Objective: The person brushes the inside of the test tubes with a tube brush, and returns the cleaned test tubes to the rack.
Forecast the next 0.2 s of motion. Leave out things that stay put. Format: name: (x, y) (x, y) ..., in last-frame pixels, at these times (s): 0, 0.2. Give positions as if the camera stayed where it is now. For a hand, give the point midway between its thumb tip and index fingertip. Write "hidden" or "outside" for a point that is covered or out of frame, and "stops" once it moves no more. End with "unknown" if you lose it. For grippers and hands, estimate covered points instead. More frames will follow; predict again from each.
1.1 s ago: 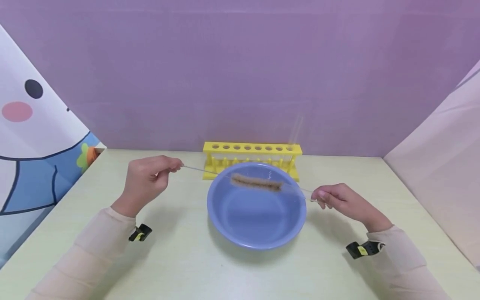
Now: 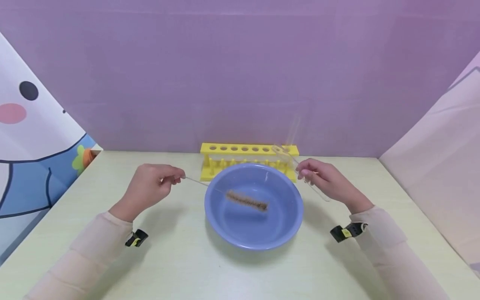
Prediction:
right hand: (298, 173) (294, 160)

